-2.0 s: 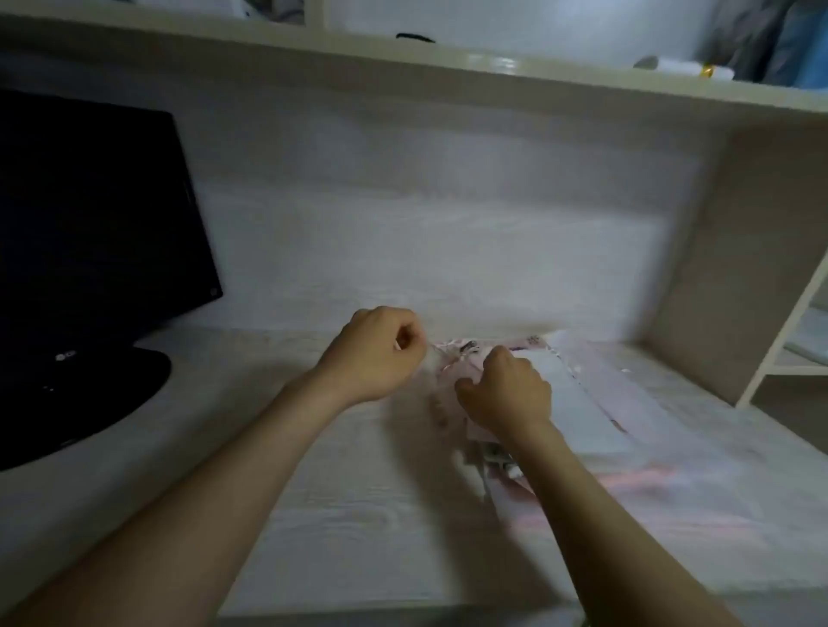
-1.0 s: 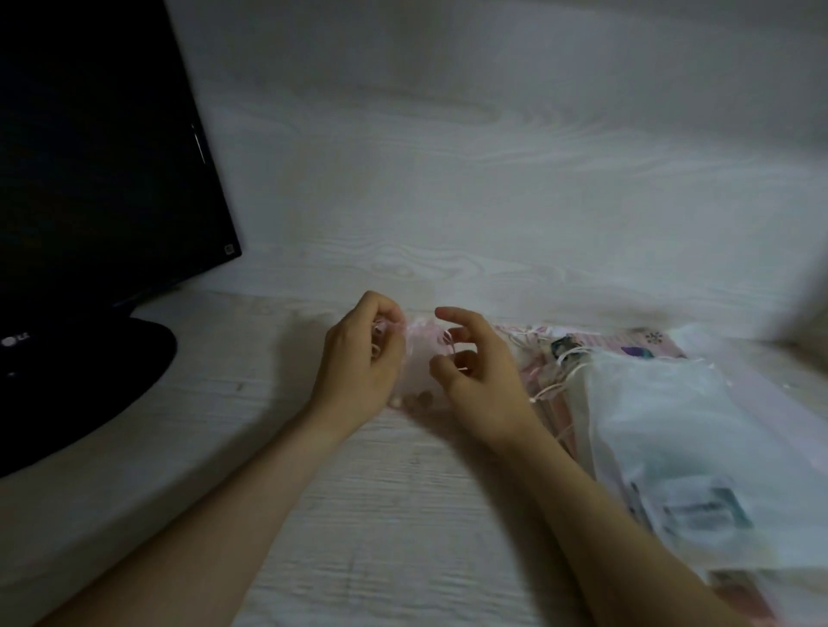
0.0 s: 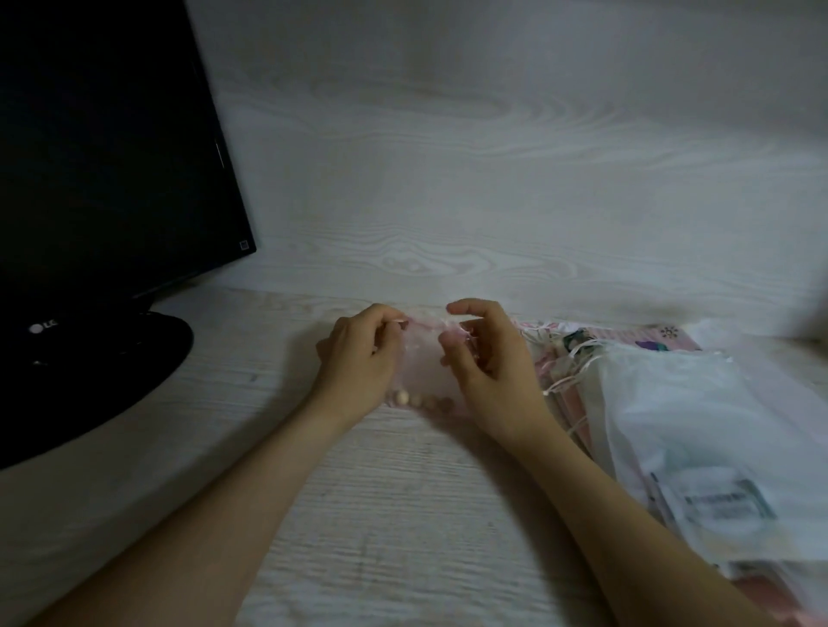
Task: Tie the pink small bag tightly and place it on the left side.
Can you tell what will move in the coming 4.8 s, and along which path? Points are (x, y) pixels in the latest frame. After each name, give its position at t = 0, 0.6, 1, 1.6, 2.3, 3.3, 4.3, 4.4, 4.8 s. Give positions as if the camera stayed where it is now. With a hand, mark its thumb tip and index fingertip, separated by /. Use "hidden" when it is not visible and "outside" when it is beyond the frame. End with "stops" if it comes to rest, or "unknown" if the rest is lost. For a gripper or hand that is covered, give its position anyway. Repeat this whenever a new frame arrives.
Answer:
small pink mesh drawstring bag: (423, 370) (426, 367) (431, 340) (424, 345) (419, 342) (398, 369) (442, 389) (435, 380) (417, 368)
left hand: (395, 323)/(409, 326) (366, 320)/(384, 317) (375, 304)/(386, 300) (382, 331)/(390, 336) (339, 340)/(352, 326) (377, 300)/(386, 299) (434, 369)/(443, 377) (427, 360)/(431, 368) (408, 341)/(412, 350)
right hand: (450, 333)/(450, 311) (474, 353)/(463, 357) (481, 336)/(470, 330) (477, 349)/(458, 344) (492, 340)/(485, 339) (425, 360)/(425, 345) (465, 341)/(454, 348) (476, 346)/(462, 342) (435, 361)/(433, 352)

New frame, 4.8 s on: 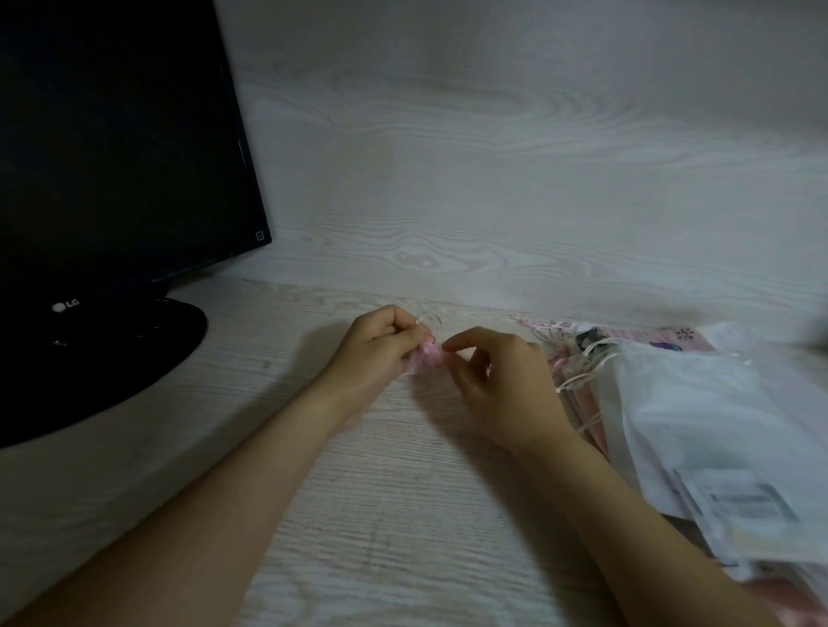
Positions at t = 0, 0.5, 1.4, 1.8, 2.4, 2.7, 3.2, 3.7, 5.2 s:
small pink mesh drawstring bag: (428, 359) (430, 357) (424, 374) (422, 379) (434, 391) (439, 396) (437, 399) (442, 398) (430, 389)
left hand: (420, 333)/(424, 342) (423, 325)/(429, 331) (421, 343)/(422, 361) (423, 345)/(435, 357) (429, 341)/(431, 360) (450, 363)/(447, 379) (445, 370)/(443, 383) (446, 358)/(451, 379) (441, 358)/(428, 325)
right hand: (447, 352)/(445, 344) (437, 361)/(445, 367) (446, 355)/(444, 359) (430, 374)/(435, 381) (454, 341)/(434, 361) (461, 336)/(452, 347) (477, 339)/(478, 316) (468, 336)/(474, 304) (452, 360)/(443, 375)

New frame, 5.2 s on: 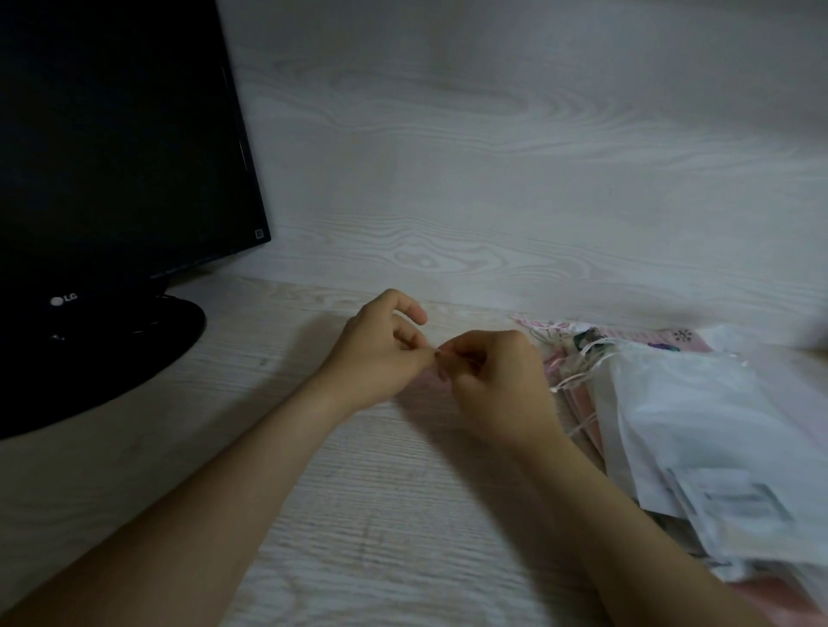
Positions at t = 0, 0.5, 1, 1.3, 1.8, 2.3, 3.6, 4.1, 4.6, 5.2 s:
small pink mesh drawstring bag: (426, 387) (446, 360) (442, 354) (444, 356) (437, 355) (433, 364) (431, 386) (428, 376) (429, 371) (431, 378)
left hand: (437, 356)/(425, 323) (441, 354)/(447, 343) (424, 337)/(416, 333) (449, 349)/(448, 338) (437, 315)/(442, 357) (436, 348)/(437, 368) (439, 356)/(433, 382) (411, 358)/(402, 378) (414, 349)/(392, 374) (442, 340)/(423, 364)
right hand: (448, 358)/(440, 373) (446, 345)/(440, 363) (453, 342)/(445, 353) (459, 341)/(450, 352) (456, 337)/(445, 350) (449, 341)/(438, 357) (444, 368)/(452, 399) (455, 374)/(447, 378) (443, 380)/(439, 386) (436, 377)/(453, 404)

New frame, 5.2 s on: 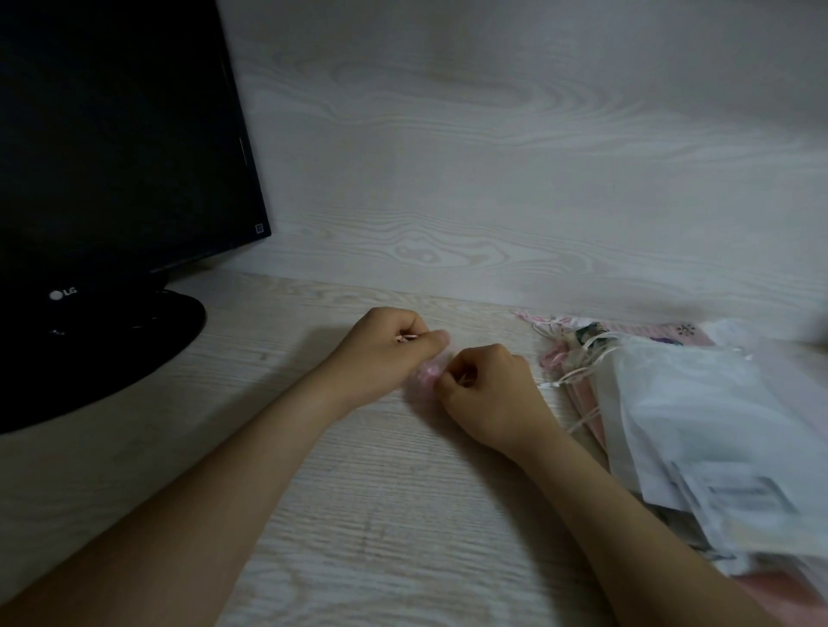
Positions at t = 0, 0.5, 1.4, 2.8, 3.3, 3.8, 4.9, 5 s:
small pink mesh drawstring bag: (433, 372) (430, 379) (429, 376) (444, 387) (439, 380) (436, 382) (432, 376) (437, 370)
left hand: (444, 334)/(425, 358) (426, 329)/(433, 356) (438, 349)/(448, 351) (433, 365)/(430, 387) (428, 355)/(436, 369) (430, 360)/(441, 370) (432, 355)/(443, 335) (437, 351)/(438, 332)
right hand: (438, 371)/(455, 398) (437, 340)/(438, 356) (446, 349)/(447, 355) (458, 340)/(457, 328) (465, 346)/(454, 319) (425, 374)/(429, 362) (446, 362)/(442, 366) (446, 362)/(442, 362)

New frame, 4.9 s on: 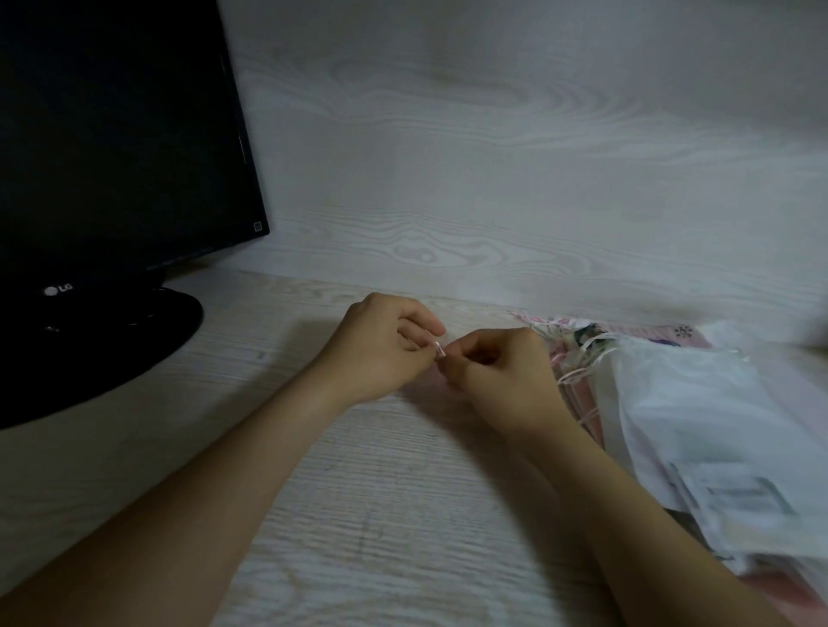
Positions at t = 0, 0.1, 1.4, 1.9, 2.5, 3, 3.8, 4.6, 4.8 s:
left hand: (431, 354)/(442, 335) (436, 351)/(437, 332) (441, 341)/(440, 349) (430, 319)/(429, 330) (445, 344)/(443, 338) (411, 314)/(407, 334) (425, 321)/(424, 340) (394, 310)/(383, 323) (389, 316)/(385, 310)

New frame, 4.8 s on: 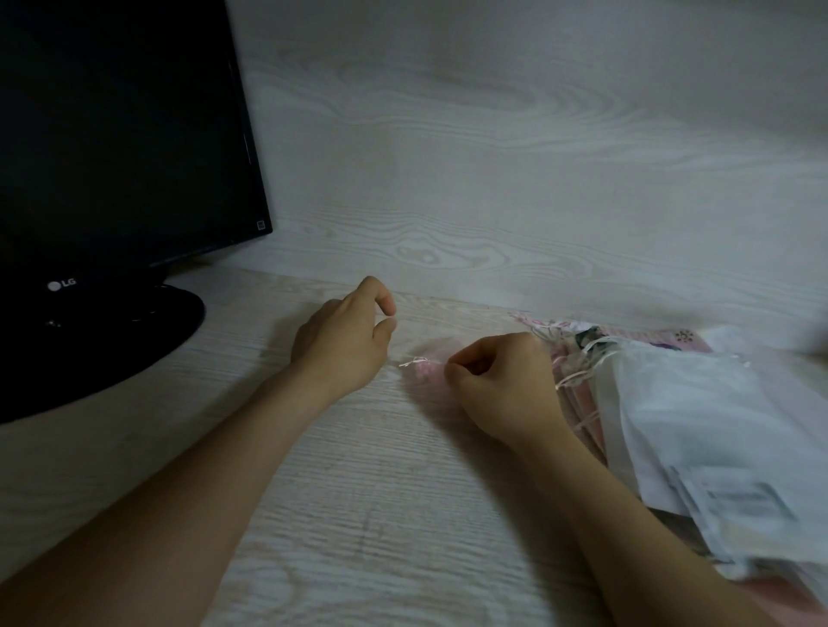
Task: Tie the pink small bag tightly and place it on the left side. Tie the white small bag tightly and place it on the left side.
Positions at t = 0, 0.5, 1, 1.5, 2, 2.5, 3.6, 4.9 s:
small pink mesh drawstring bag: (432, 370) (443, 349) (373, 307) (366, 300) (345, 285) stops
small white drawstring bag: (723, 451) (723, 451) (723, 451) (723, 451) (723, 451) (723, 451) (652, 322) (429, 316)
left hand: (391, 316)/(387, 310) (419, 351)/(443, 331) (359, 299)/(353, 322) (388, 332)/(387, 334) (381, 337)/(369, 303) (447, 377)/(440, 386) (541, 390)/(565, 385) (400, 324)/(389, 316)
right hand: (456, 367)/(452, 372) (472, 320)/(478, 322) (426, 352)/(427, 311) (430, 353)/(430, 320) (430, 359)/(428, 328) (481, 336)/(476, 306) (618, 354)/(608, 335) (478, 321)/(467, 310)

